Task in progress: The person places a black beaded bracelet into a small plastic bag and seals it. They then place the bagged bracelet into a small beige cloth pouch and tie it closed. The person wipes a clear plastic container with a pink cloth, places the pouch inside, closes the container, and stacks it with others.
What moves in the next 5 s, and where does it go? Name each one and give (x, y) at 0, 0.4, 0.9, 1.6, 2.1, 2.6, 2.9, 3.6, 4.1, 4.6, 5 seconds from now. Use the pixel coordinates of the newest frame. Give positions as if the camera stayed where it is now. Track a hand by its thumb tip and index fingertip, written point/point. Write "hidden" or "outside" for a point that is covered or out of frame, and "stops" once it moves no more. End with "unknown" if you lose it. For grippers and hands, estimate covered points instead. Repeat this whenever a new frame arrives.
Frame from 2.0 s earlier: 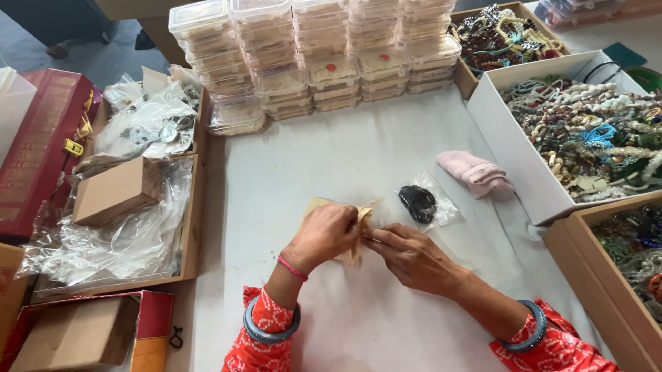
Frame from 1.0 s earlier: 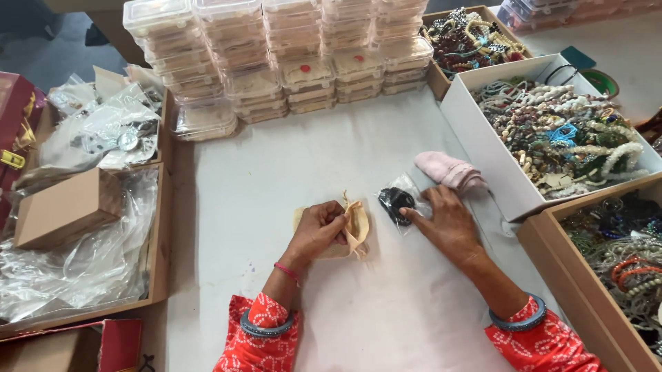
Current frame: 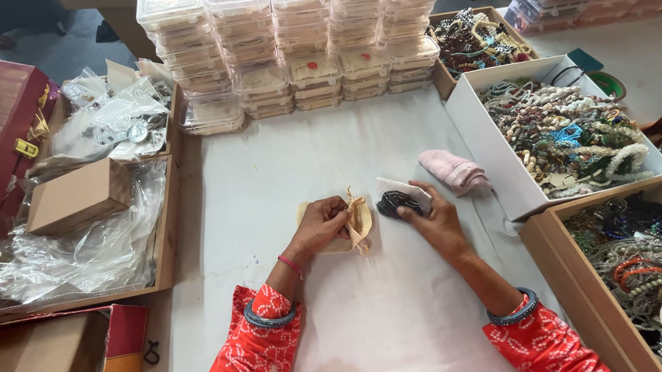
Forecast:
black beaded bracelet in small plastic bag: (398, 202) (401, 199) (384, 215) (392, 224) (400, 225) (405, 226) (396, 222) hidden hidden hidden hidden
beige cloth drawstring pouch: (343, 225) (344, 217) (329, 210) (333, 209) (350, 195) (348, 215) (343, 217) (350, 213) (344, 226) (357, 233) (359, 230)
left hand: (351, 209)/(350, 219) (353, 206)/(351, 213) (356, 202)/(351, 205) (374, 217)/(371, 216) (378, 220)/(370, 217) (390, 237)/(381, 240) (382, 231)/(373, 233) (381, 228)/(373, 233) (393, 238)/(384, 241) (339, 198)/(337, 191) (342, 199)/(342, 188)
right hand: (404, 204)/(408, 184) (406, 209)/(412, 185) (392, 223)/(390, 210) (385, 227)/(383, 219) (390, 222)/(391, 219) (390, 229)/(390, 224) (387, 228)/(385, 223) (387, 229)/(383, 227) (385, 240)/(373, 241) (390, 220)/(379, 221) (381, 227)/(374, 223)

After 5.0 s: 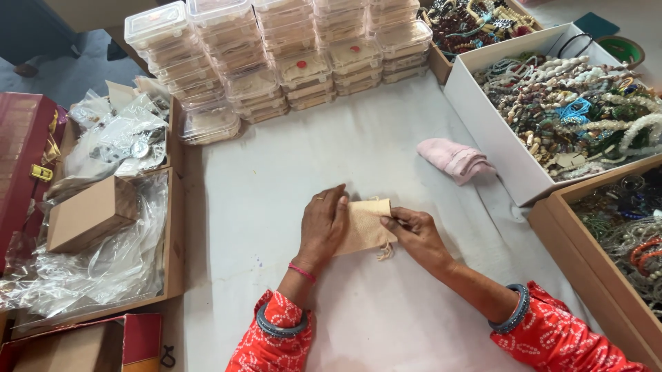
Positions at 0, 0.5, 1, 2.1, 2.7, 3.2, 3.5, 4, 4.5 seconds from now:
beige cloth drawstring pouch: (361, 226) (376, 252) (375, 235) (380, 229) (374, 220) (386, 219) (385, 220) (375, 218) (366, 231)
left hand: (341, 197)/(341, 185) (380, 239)/(384, 222) (367, 210)/(378, 213) (374, 209)/(380, 205) (347, 200)/(343, 186) (392, 238)/(374, 198) (394, 238)/(377, 199) (381, 260)/(377, 223) (321, 371)/(318, 336)
right hand: (383, 221)/(377, 218) (395, 227)/(385, 220) (409, 202)/(405, 189) (398, 212)/(390, 205) (396, 210)/(397, 204) (407, 208)/(410, 184) (399, 213)/(395, 184) (396, 218)/(389, 188) (357, 226)/(351, 196)

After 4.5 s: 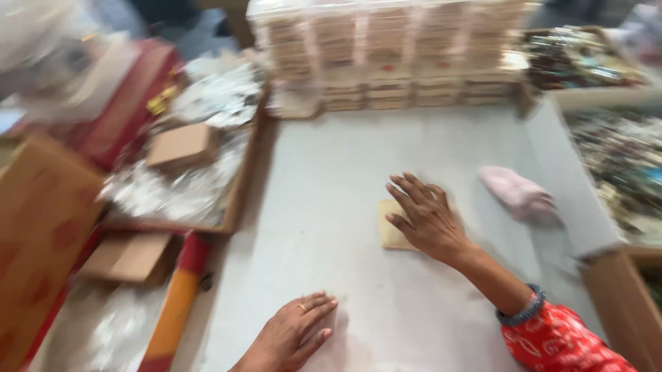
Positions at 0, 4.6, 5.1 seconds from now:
beige cloth drawstring pouch: (398, 224) (402, 226) (407, 213)
right hand: (391, 217)/(393, 190) (420, 207)/(424, 192) (423, 192)/(427, 189)

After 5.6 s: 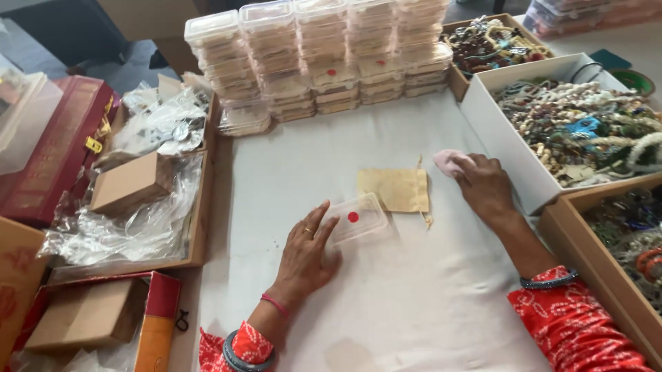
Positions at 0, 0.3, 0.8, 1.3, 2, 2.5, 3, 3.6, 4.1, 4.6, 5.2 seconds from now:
pink cloth: (452, 162) (422, 168) (347, 219) (384, 200) (469, 177) (469, 177) (469, 177) (452, 169) (310, 202) (319, 219) (320, 220)
clear plastic container with red dot: (354, 220) (355, 223) (342, 233) (352, 220) (380, 236) (364, 235) (370, 252) (315, 212) (314, 214) (309, 209) (311, 210)
left hand: (336, 252)/(333, 213) (347, 252)/(321, 198) (346, 256)/(324, 200) (338, 245)/(324, 197) (355, 265)/(356, 220) (361, 261)/(341, 206) (311, 229)/(311, 192) (282, 206)/(292, 192) (302, 213)/(317, 196) (301, 216)/(311, 191) (294, 213)/(306, 192)
right hand: (454, 178)/(451, 159) (425, 181)/(427, 166) (355, 235)/(347, 219) (386, 212)/(384, 197) (388, 227)/(388, 201) (384, 237)/(382, 208) (397, 227)/(392, 213) (451, 185)/(453, 162) (324, 220)/(318, 197) (321, 232)/(314, 212) (324, 236)/(315, 224)

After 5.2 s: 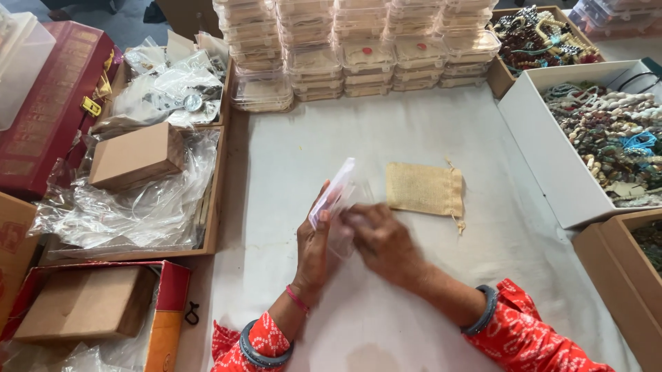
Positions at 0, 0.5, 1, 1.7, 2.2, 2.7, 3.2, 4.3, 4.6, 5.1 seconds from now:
pink cloth: (352, 219) (369, 211) (359, 212) (364, 211) (350, 254) (351, 276) (365, 214) (360, 227) (345, 243) (348, 220)
clear plastic container with red dot: (340, 207) (355, 212) (339, 209) (352, 217) (337, 212) (338, 208) (346, 221) (331, 210) (334, 209) (344, 227)
left hand: (324, 211)/(334, 185) (347, 224)/(348, 194) (324, 217)/(338, 194) (343, 225)/(343, 197) (321, 220)/(333, 197) (321, 219)/(331, 196) (337, 225)/(338, 202) (314, 205)/(336, 188) (310, 207)/(336, 189) (321, 217)/(357, 213)
right hand: (350, 235)/(341, 222) (365, 218)/(363, 205) (356, 229)/(350, 214) (361, 218)/(352, 207) (351, 253)/(341, 245) (346, 256)/(334, 243) (361, 220)/(353, 209) (361, 224)/(357, 203) (356, 241)/(341, 228) (356, 230)/(343, 212)

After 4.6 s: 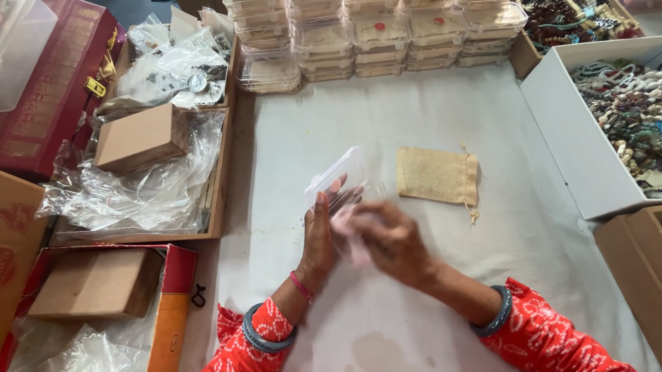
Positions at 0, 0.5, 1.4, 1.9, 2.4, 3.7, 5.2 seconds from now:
pink cloth: (352, 232) (356, 209) (387, 186) (370, 196) (340, 235) (372, 203) hidden
clear plastic container with red dot: (342, 196) (352, 215) (364, 224) (327, 189) (338, 188) (343, 194) (362, 202)
left hand: (317, 194)/(344, 176) (328, 205)/(366, 201) (337, 200)/(358, 196) (309, 189)/(316, 169) (326, 197)/(333, 175) (334, 199)/(342, 174) (357, 213)/(354, 181)
right hand: (363, 230)/(349, 217) (364, 219)/(352, 200) (395, 199)/(382, 191) (376, 210)/(364, 199) (350, 237)/(336, 228) (373, 204)/(367, 184) (365, 238)/(360, 231)

